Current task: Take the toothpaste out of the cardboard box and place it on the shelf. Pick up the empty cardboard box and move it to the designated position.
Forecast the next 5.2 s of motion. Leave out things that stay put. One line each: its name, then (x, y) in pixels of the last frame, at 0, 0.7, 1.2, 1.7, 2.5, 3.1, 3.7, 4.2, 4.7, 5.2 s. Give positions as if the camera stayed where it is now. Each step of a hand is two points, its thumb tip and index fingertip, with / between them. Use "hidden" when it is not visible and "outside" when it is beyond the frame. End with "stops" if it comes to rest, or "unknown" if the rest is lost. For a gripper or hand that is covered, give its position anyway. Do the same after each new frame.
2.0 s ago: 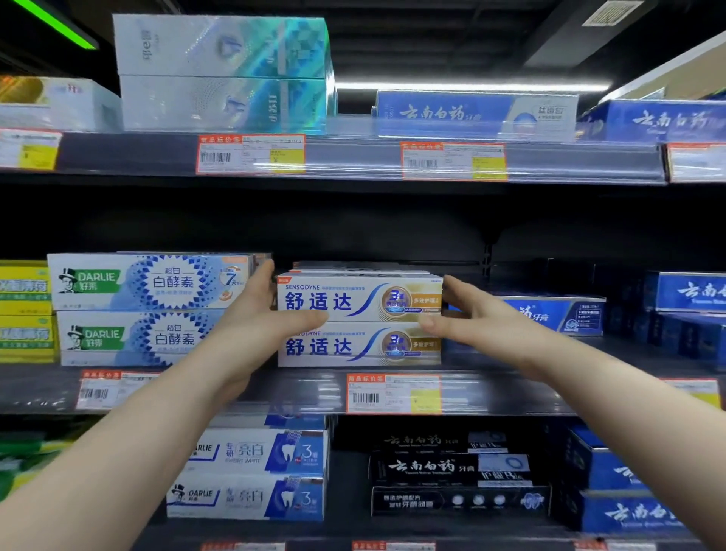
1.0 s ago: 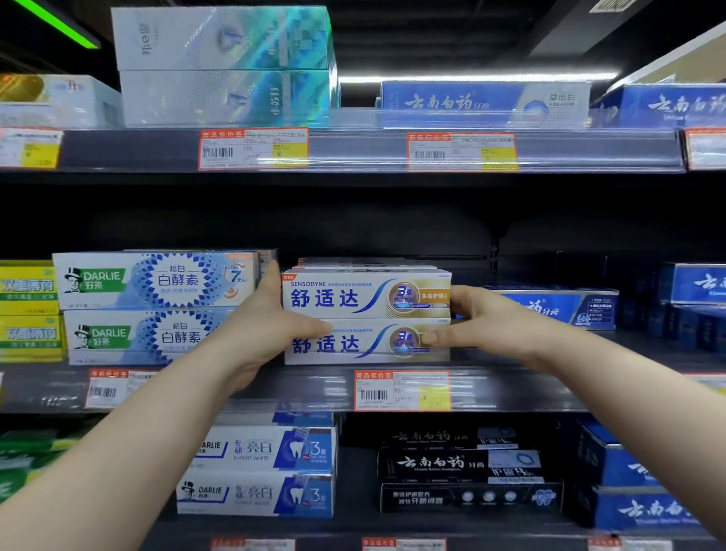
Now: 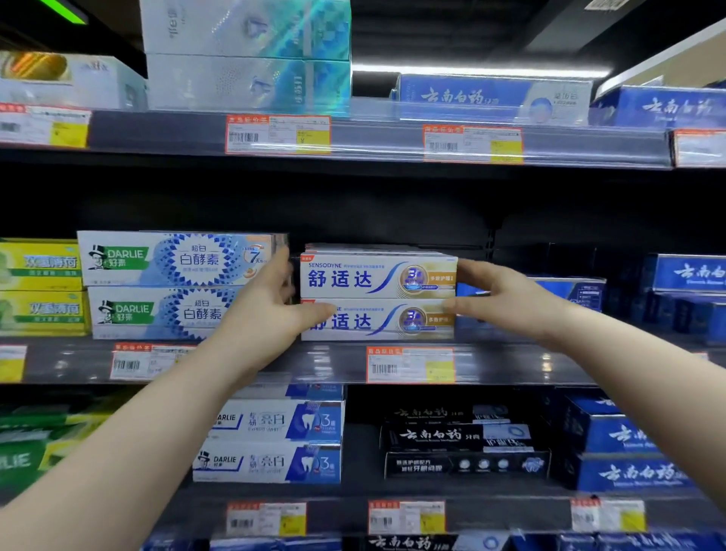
left hand: (334, 304)/(326, 249) (524, 535)/(508, 476) unknown
right hand: (438, 305)/(435, 269) outside/(691, 474) unknown

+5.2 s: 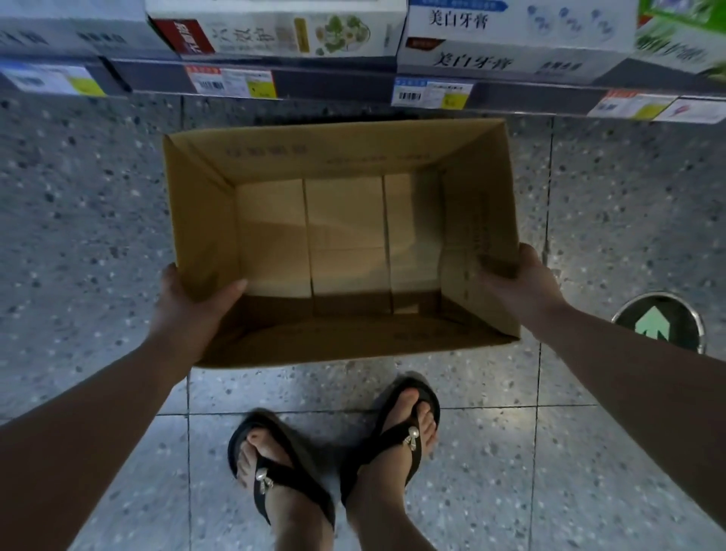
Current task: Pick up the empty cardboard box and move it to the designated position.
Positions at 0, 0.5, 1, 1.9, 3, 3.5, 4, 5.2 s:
empty brown cardboard box: (344, 242) (209, 392) hidden hidden hidden hidden hidden hidden
left hand: (244, 281)/(191, 262) outside unknown
right hand: (474, 269)/(502, 249) (705, 426)/outside unknown

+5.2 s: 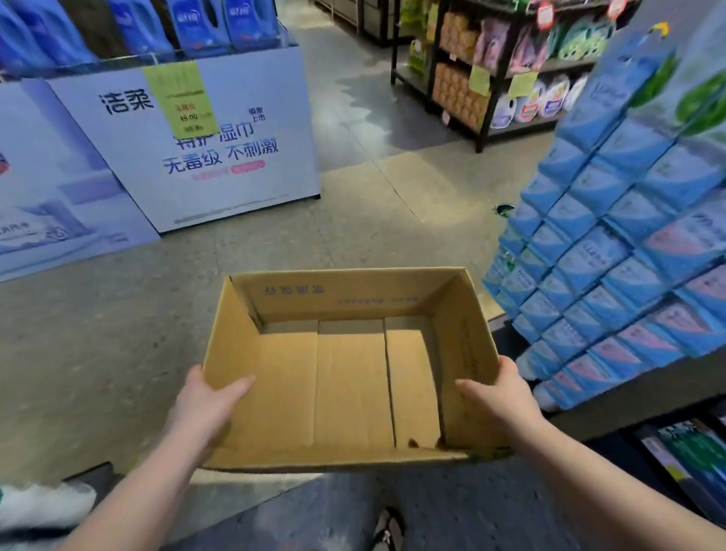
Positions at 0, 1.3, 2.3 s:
empty brown cardboard box: (354, 370) (395, 233) (402, 290)
left hand: (255, 372)/(218, 366) (366, 212)/(359, 207) (378, 273)/(378, 264)
right hand: (454, 377)/(484, 355) (416, 257)/(439, 265) (409, 320)/(421, 326)

